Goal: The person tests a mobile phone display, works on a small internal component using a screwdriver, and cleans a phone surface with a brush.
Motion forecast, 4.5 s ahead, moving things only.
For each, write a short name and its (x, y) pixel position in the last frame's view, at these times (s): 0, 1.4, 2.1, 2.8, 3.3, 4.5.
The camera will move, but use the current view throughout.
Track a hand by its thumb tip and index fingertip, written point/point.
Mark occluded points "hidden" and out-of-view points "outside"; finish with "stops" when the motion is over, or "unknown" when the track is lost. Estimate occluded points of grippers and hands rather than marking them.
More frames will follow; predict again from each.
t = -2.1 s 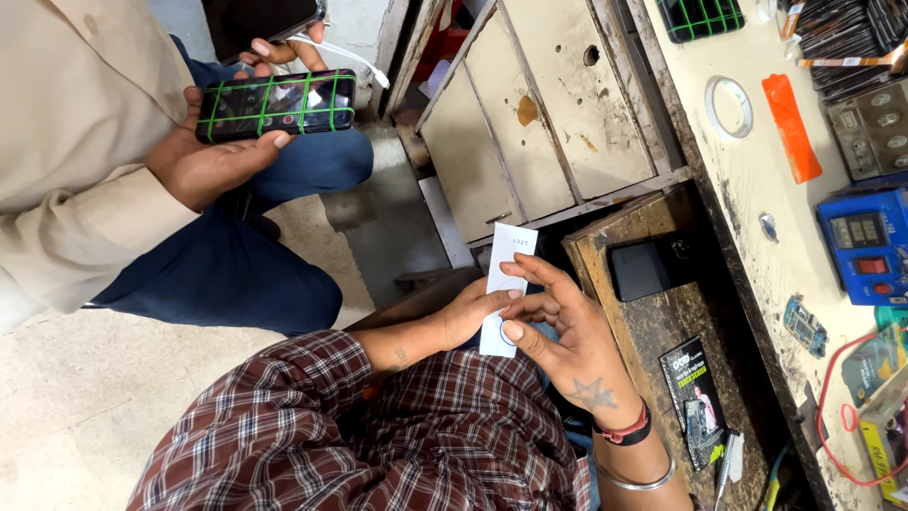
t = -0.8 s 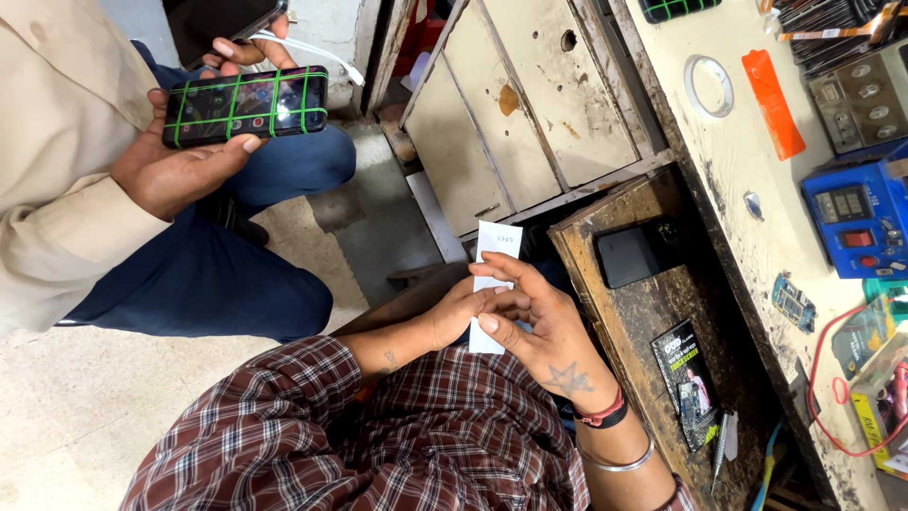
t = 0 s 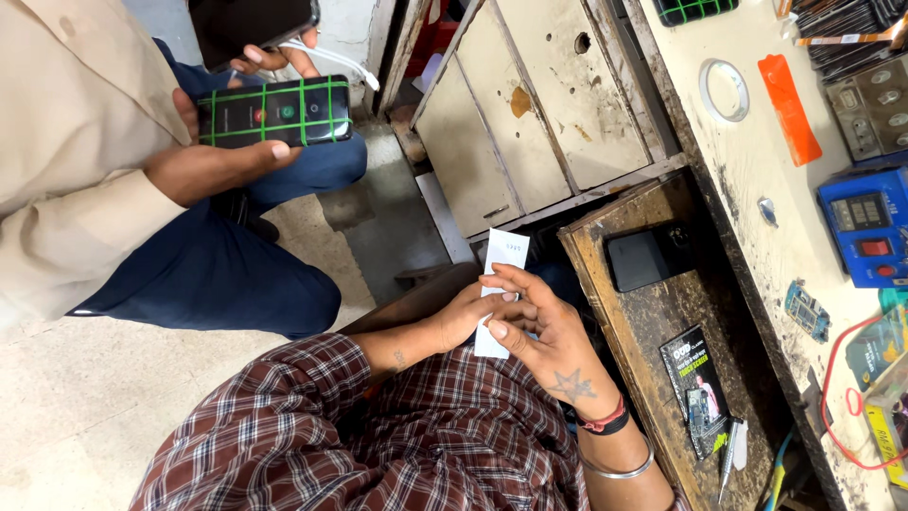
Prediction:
white Mtree box with blue logo: (501, 292) (498, 294) (496, 293) (498, 297) (499, 302) (550, 318)
black phone wrapped in green rubber bands: (272, 115) (272, 115) (272, 115) (272, 115) (272, 115) (497, 256)
left hand: (508, 296)/(525, 292) (509, 294)/(520, 296) (505, 293)/(519, 299) (505, 303)/(519, 307) (509, 310)/(522, 319) (453, 272)/(487, 282)
right hand: (491, 326)/(498, 267) (497, 330)/(502, 277) (496, 331)/(502, 278) (486, 324)/(493, 272) (482, 323)/(487, 272) (504, 258)/(492, 250)

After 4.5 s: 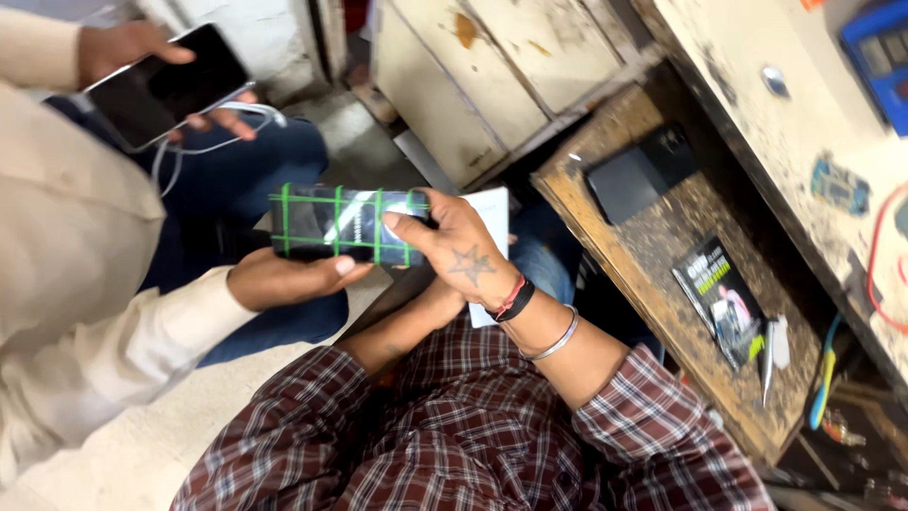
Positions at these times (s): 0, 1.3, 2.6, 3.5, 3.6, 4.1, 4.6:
white Mtree box with blue logo: (487, 248) (640, 148) (677, 160) (667, 138) (685, 148) (735, 157) (735, 157)
black phone wrapped in green rubber bands: (350, 226) (854, 331) (890, 360) (888, 411) (890, 413) (799, 385) (752, 353)
left hand: (369, 244)/(407, 241) (465, 213)/(535, 222) (652, 190)/(652, 149) (636, 160)/(644, 43) (647, 163)/(659, 40) (735, 444)/(783, 329) (666, 366)/(705, 317)
right hand: (388, 216)/(383, 210) (733, 361)/(719, 330) (735, 372)/(705, 323) (733, 355)/(718, 314) (735, 353)/(717, 313) (659, 330)/(643, 301) (727, 370)/(715, 353)

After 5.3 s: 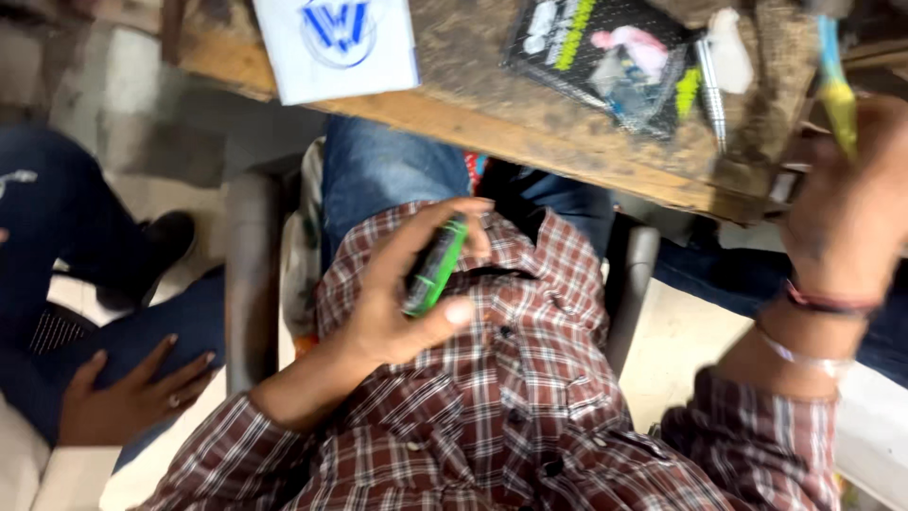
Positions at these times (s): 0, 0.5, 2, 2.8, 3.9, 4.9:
black phone wrapped in green rubber bands: (436, 265) (475, 304) (482, 306) (479, 307) (483, 288) (481, 297)
blue and yellow toothbrush: (837, 92) (624, 299) (618, 316) (582, 296) (559, 312) (537, 329)
left hand: (470, 290)/(473, 194) (504, 377)/(514, 241) (512, 352)/(515, 245) (513, 344)/(514, 244) (524, 328)/(509, 235) (509, 306)/(509, 234)
right hand: (829, 161)/(843, 136) (619, 305)/(624, 280) (613, 324)/(609, 305) (579, 309)/(544, 294) (569, 337)/(528, 335) (568, 354)/(531, 349)

